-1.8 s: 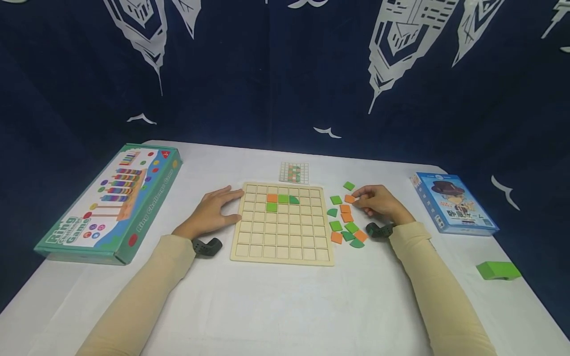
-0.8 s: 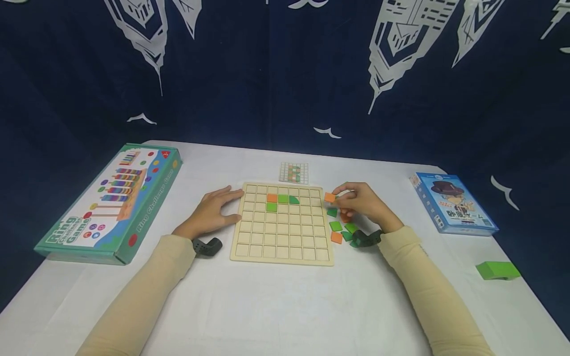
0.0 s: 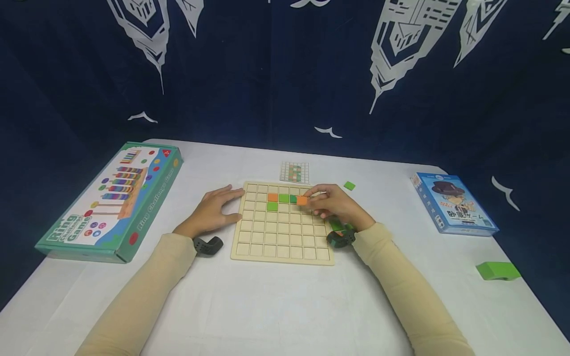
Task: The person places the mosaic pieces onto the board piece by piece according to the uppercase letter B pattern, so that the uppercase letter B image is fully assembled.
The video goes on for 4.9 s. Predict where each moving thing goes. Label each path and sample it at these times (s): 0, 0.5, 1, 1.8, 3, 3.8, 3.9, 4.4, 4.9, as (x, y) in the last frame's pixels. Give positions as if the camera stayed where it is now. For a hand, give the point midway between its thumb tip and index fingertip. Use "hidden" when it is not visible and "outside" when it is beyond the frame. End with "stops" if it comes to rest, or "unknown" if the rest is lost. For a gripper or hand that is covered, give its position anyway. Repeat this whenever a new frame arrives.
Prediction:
orange square mosaic tile: (302, 201) (290, 205) (279, 211) (274, 216) stops
right hand: (312, 202) (299, 205) (288, 212) (283, 217) (297, 200) (351, 181) (352, 181) (363, 184) (362, 186)

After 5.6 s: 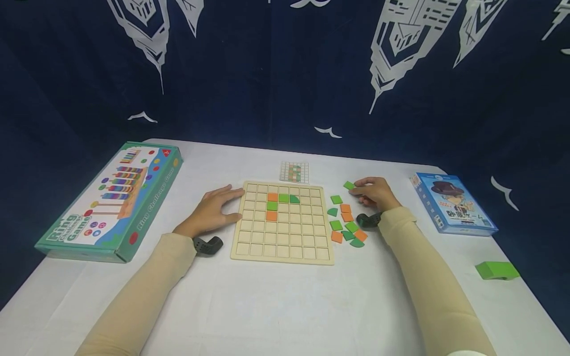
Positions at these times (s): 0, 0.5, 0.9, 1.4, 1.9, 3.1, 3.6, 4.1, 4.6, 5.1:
light green square mosaic tile: (349, 186) (348, 186) (346, 186) (332, 190) (313, 199) (284, 215) stops
right hand: (359, 189) (359, 189) (356, 189) (341, 192) (321, 201) (294, 217) (293, 217) (303, 211) (335, 212) (354, 219)

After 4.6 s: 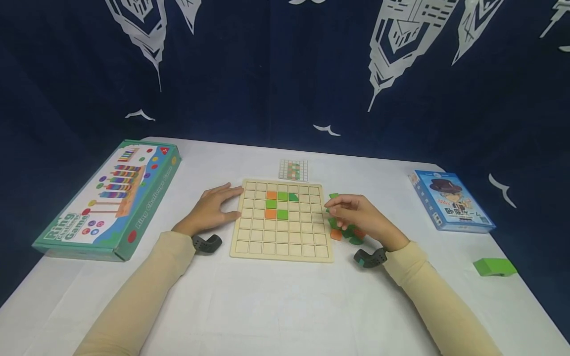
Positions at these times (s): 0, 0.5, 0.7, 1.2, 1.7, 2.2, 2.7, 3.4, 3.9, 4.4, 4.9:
dark green quarter-circle mosaic tile: (346, 233) (346, 233) (346, 233) (346, 233) (347, 232) (348, 230) (335, 225) (308, 216) (297, 214) stops
right hand: (334, 210) (353, 217) (354, 220) (352, 233) (352, 233) (354, 229) (346, 224) (318, 215) (306, 212) stops

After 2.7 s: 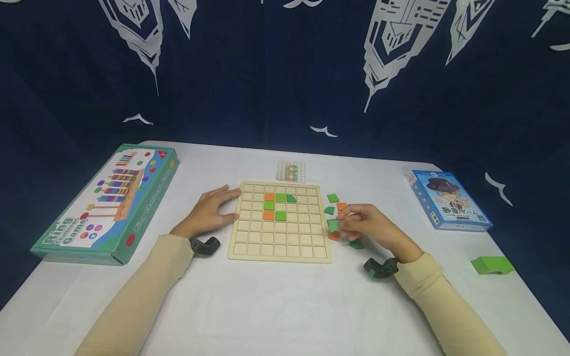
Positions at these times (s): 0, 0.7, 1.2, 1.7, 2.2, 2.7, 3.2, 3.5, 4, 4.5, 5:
dark green quarter-circle mosaic tile: (333, 225) (305, 217) (295, 216) stops
right hand: (344, 224) (315, 215) (304, 213) (300, 213) (300, 214) (311, 208) (343, 199) (358, 201) (367, 206) (370, 228) (369, 234)

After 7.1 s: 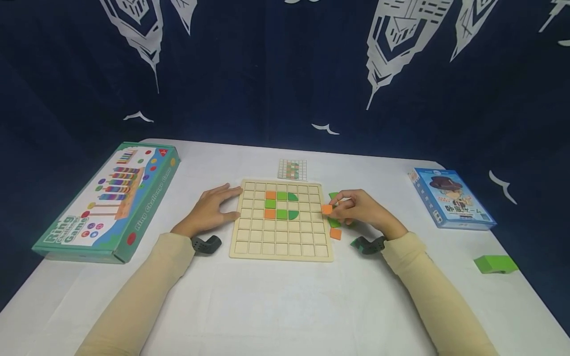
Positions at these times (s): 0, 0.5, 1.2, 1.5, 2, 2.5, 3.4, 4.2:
orange square mosaic tile: (327, 210) (311, 204) (297, 203) stops
right hand: (337, 211) (320, 206) (305, 204) (303, 205) (302, 205) (314, 203) (344, 213) (345, 224)

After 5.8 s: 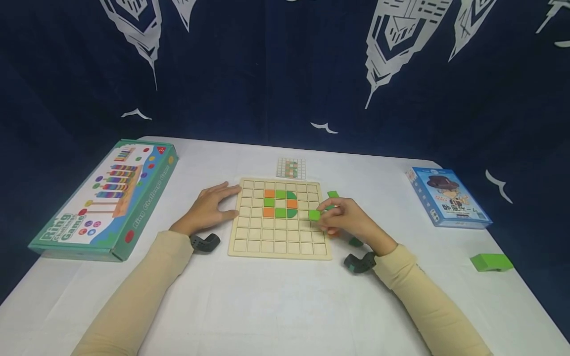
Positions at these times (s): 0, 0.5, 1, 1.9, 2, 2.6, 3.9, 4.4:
light green square mosaic tile: (314, 216) (294, 219) (274, 220) (269, 222) stops
right hand: (325, 217) (303, 221) (285, 221) (278, 224) (278, 224) (283, 219) (341, 219) (345, 232)

